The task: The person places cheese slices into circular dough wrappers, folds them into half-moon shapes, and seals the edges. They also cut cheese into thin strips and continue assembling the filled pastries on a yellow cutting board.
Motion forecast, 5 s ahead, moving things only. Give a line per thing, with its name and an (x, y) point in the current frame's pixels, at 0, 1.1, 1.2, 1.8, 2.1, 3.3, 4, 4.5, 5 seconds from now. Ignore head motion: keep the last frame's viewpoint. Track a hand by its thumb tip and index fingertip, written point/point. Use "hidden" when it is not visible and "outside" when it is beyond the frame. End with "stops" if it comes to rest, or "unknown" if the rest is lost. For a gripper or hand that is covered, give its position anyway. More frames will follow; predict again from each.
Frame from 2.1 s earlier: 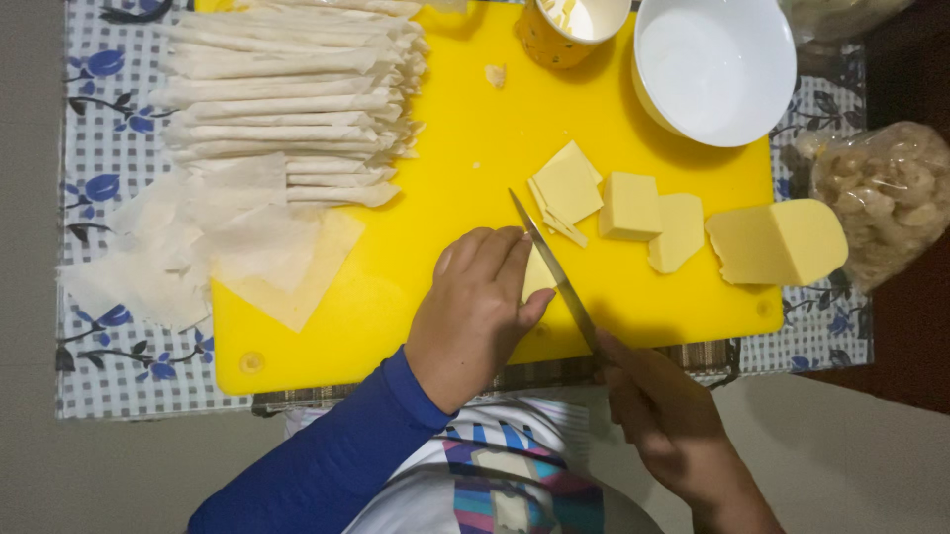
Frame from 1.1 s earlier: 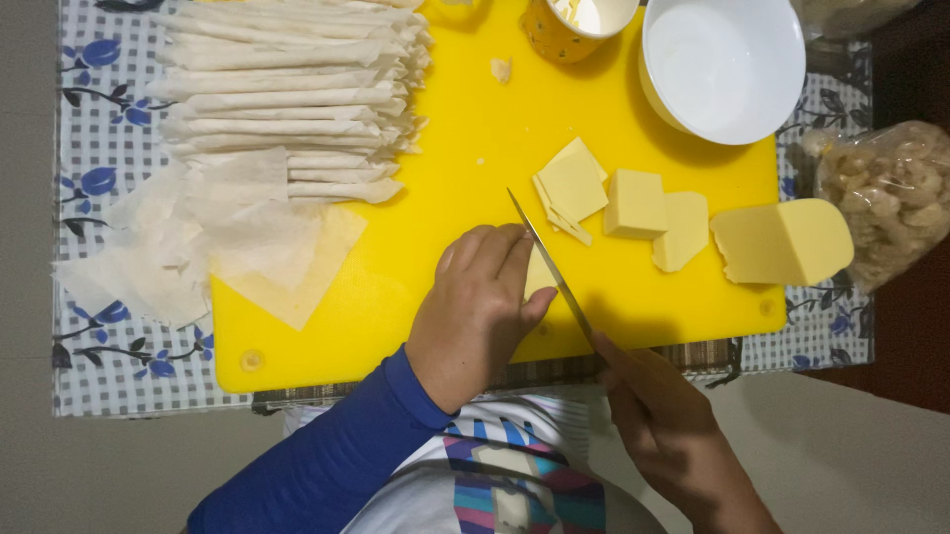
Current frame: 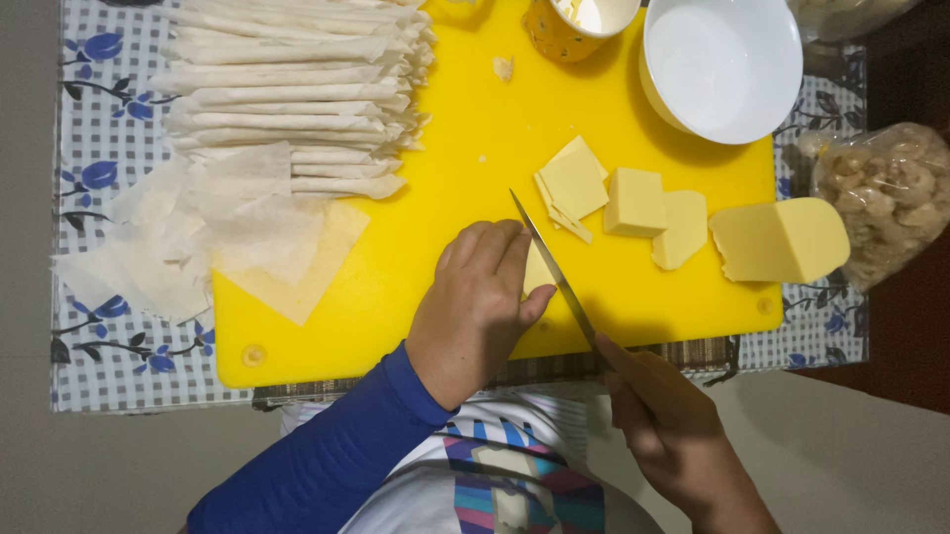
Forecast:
black-handled kitchen knife: (582, 317) (607, 314) (612, 315) (639, 306) (660, 288) (568, 322) stops
small bunch of cheese strips: hidden (568, 256) (574, 258) (616, 252) (632, 244) (573, 221) stops
left hand: (546, 296)/(526, 232) (555, 259)/(580, 227) (563, 258)/(564, 247) (597, 263)/(607, 239) (591, 262)/(595, 246) (544, 299)/(529, 238) stops
right hand: (612, 390)/(605, 332) (609, 375)/(604, 339) (612, 373)/(607, 336) (628, 369)/(635, 328) (646, 351)/(658, 313) (601, 405)/(591, 348) (608, 400)/(597, 342) stops

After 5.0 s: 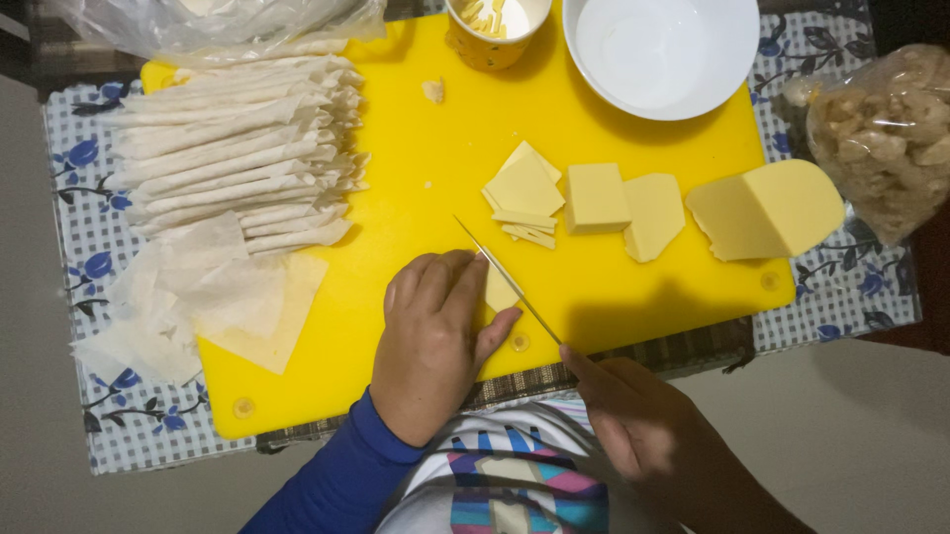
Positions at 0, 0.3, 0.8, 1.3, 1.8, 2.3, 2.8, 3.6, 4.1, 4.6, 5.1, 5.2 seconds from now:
black-handled kitchen knife: (548, 329) (553, 325) (555, 328) (558, 328) (567, 327) (562, 329) (561, 328) (597, 311) (611, 302) (648, 291) (553, 327) (551, 331)
small bunch of cheese strips: hidden hidden hidden hidden hidden hidden hidden (552, 254) (566, 251) (525, 243) stops
left hand: (509, 315)/(479, 258) (508, 315)/(478, 259) (497, 310)/(477, 260) (501, 311)/(478, 261) (500, 310)/(474, 261) (495, 307)/(474, 260) (494, 307)/(475, 263) (506, 263)/(525, 219) (521, 261)/(529, 233) (490, 239)/(502, 205) (499, 324)/(474, 265) (502, 321)/(478, 261)
right hand: (595, 409)/(574, 350) (597, 398)/(581, 345) (597, 401)/(582, 346) (599, 399)/(583, 343) (609, 397)/(594, 343) (602, 398)/(589, 345) (603, 391)/(590, 347) (607, 372)/(597, 335) (614, 364)/(612, 327) (644, 358)/(647, 317) (602, 407)/(580, 356) (596, 411)/(574, 359)

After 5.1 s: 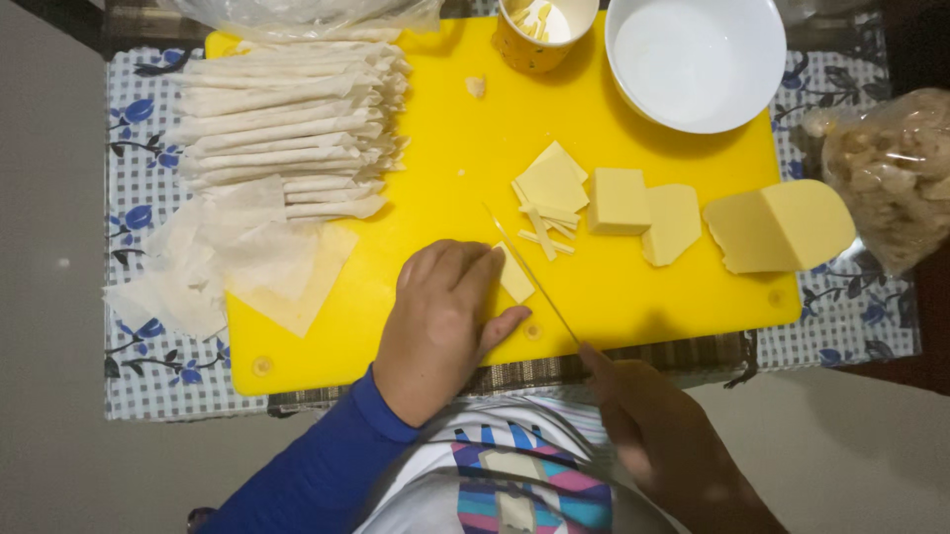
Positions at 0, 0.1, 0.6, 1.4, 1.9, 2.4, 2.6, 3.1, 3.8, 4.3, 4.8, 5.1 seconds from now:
left hand: (516, 313)/(498, 254) (520, 311)/(502, 251) (524, 306)/(503, 252) (524, 304)/(503, 250) (525, 308)/(504, 251) (516, 298)/(503, 254) (515, 298)/(501, 254) (515, 298)/(503, 255) (509, 291)/(499, 251) (518, 294)/(500, 252) (524, 303)/(496, 246) (524, 303)/(496, 246)
right hand: (607, 406)/(589, 354) (601, 409)/(583, 356) (602, 403)/(587, 342) (608, 412)/(590, 350) (613, 392)/(599, 343) (616, 393)/(602, 346) (612, 391)/(601, 341) (620, 391)/(608, 341) (627, 398)/(612, 345) (627, 397)/(612, 347) (623, 396)/(610, 343) (616, 397)/(604, 346)

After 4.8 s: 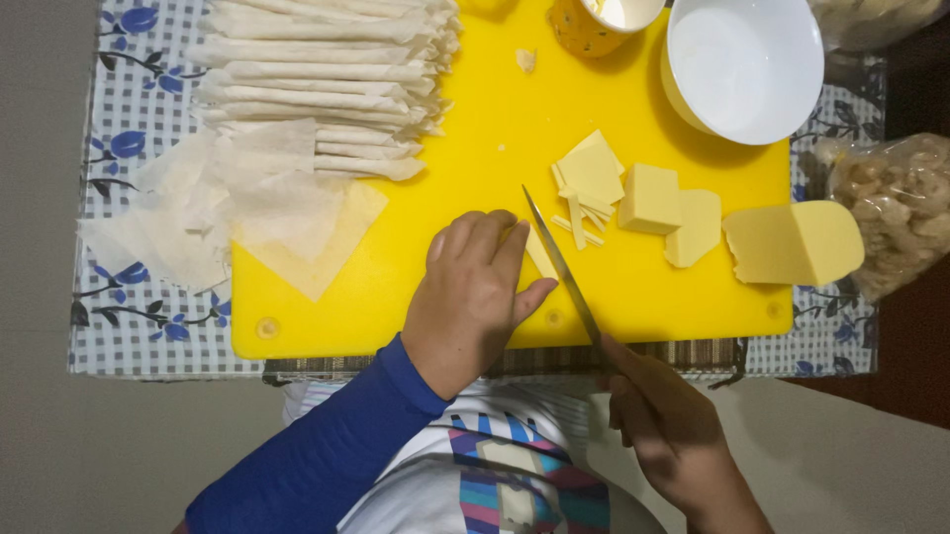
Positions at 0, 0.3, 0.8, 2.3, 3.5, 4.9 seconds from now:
left hand: (545, 289)/(525, 225) (545, 289)/(526, 225) (546, 288)/(526, 225) (548, 292)/(524, 227) (547, 301)/(535, 252) (504, 281)/(507, 235)

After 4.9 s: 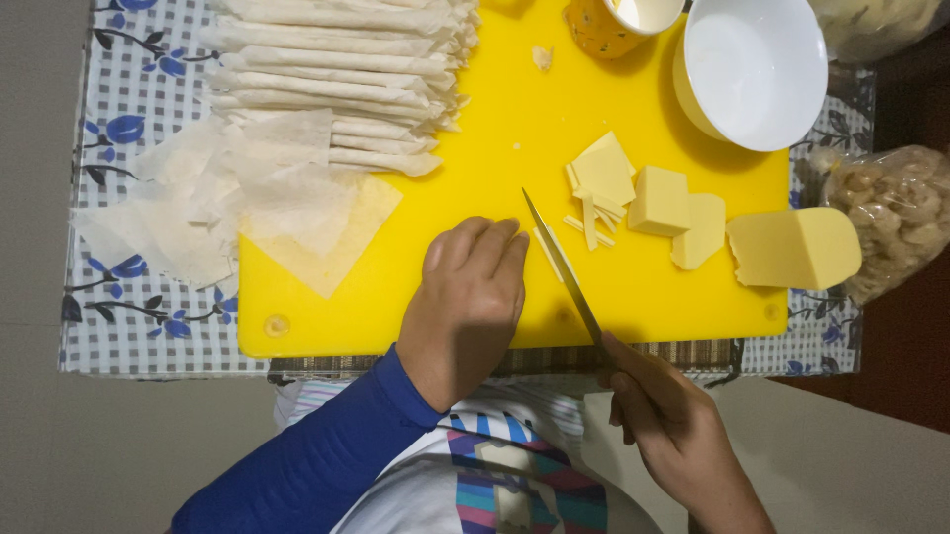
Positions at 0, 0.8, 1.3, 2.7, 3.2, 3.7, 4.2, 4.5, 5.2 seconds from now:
black-handled kitchen knife: (589, 320) (609, 322) (625, 311) (639, 316) (669, 317) (714, 318) (733, 293) (732, 290) (752, 322)
thin cheese slice: hidden hidden (550, 205) hidden hidden (559, 224) stops
fan-shaped dough wrapper: (332, 239) (332, 239) (332, 239) (332, 239) (332, 239) (332, 239) (332, 239) (332, 239) (271, 258)
left hand: (515, 280)/(519, 233) (530, 290)/(556, 240) (545, 301)/(598, 252) (552, 252)/(583, 187) (566, 243)/(589, 209) (520, 217)/(537, 190) (255, 137)/(268, 100) (185, 209)/(172, 175) (218, 180)/(197, 157)
right hand: (619, 383)/(610, 338) (637, 352)/(616, 311) (642, 337)/(623, 296) (615, 355)/(620, 321) (628, 353)/(643, 322) (709, 343)/(717, 315) (757, 329)/(756, 299) (749, 310)/(753, 302) (744, 331)/(750, 327)

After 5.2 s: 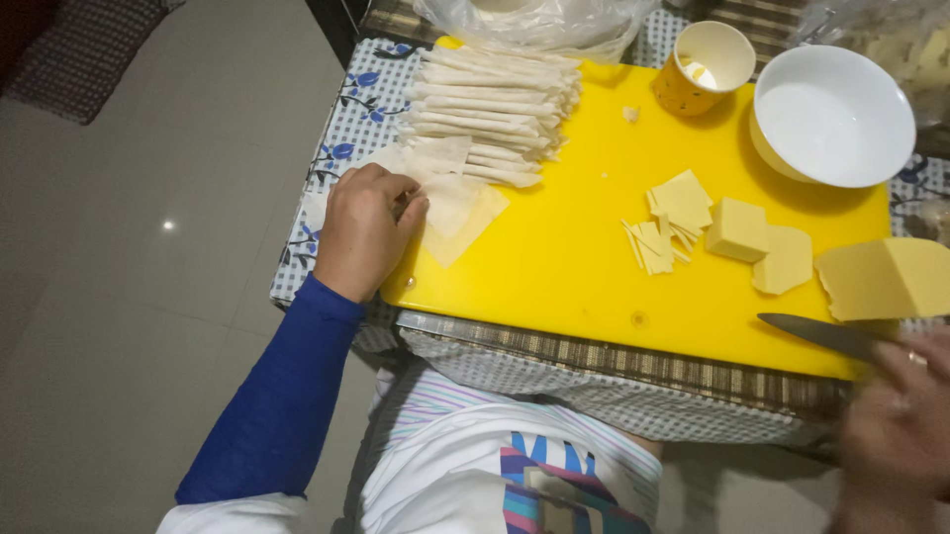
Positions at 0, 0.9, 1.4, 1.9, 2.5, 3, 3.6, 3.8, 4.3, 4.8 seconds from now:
black-handled kitchen knife: (861, 346) (885, 338) stops
fan-shaped dough wrapper: (457, 223) (575, 259) (577, 229) (577, 229) (577, 229) (577, 229) (554, 249) (549, 250) (558, 241) (554, 242)
thin cheese strip: hidden hidden hidden (701, 224) (680, 272) (580, 262) (556, 308) (556, 310) (562, 306) hidden
thin cheese strip: hidden hidden hidden hidden (694, 273) (711, 264) (665, 273) stops
left hand: (421, 202)/(413, 188) (533, 248)/(530, 233) (519, 253)/(523, 228) (555, 250)/(559, 228) (668, 279)/(666, 272) (565, 272)/(566, 259) (525, 322)/(534, 302) (539, 319)/(542, 306) (545, 322)/(554, 299) (542, 330)/(552, 295)
right hand: (865, 371)/(869, 363) (675, 225)/(679, 201) (656, 225)/(658, 190) (728, 226)/(760, 190) (702, 282)/(732, 242) (736, 271)/(772, 233) (578, 342)/(583, 317) (569, 343)/(573, 310) stops

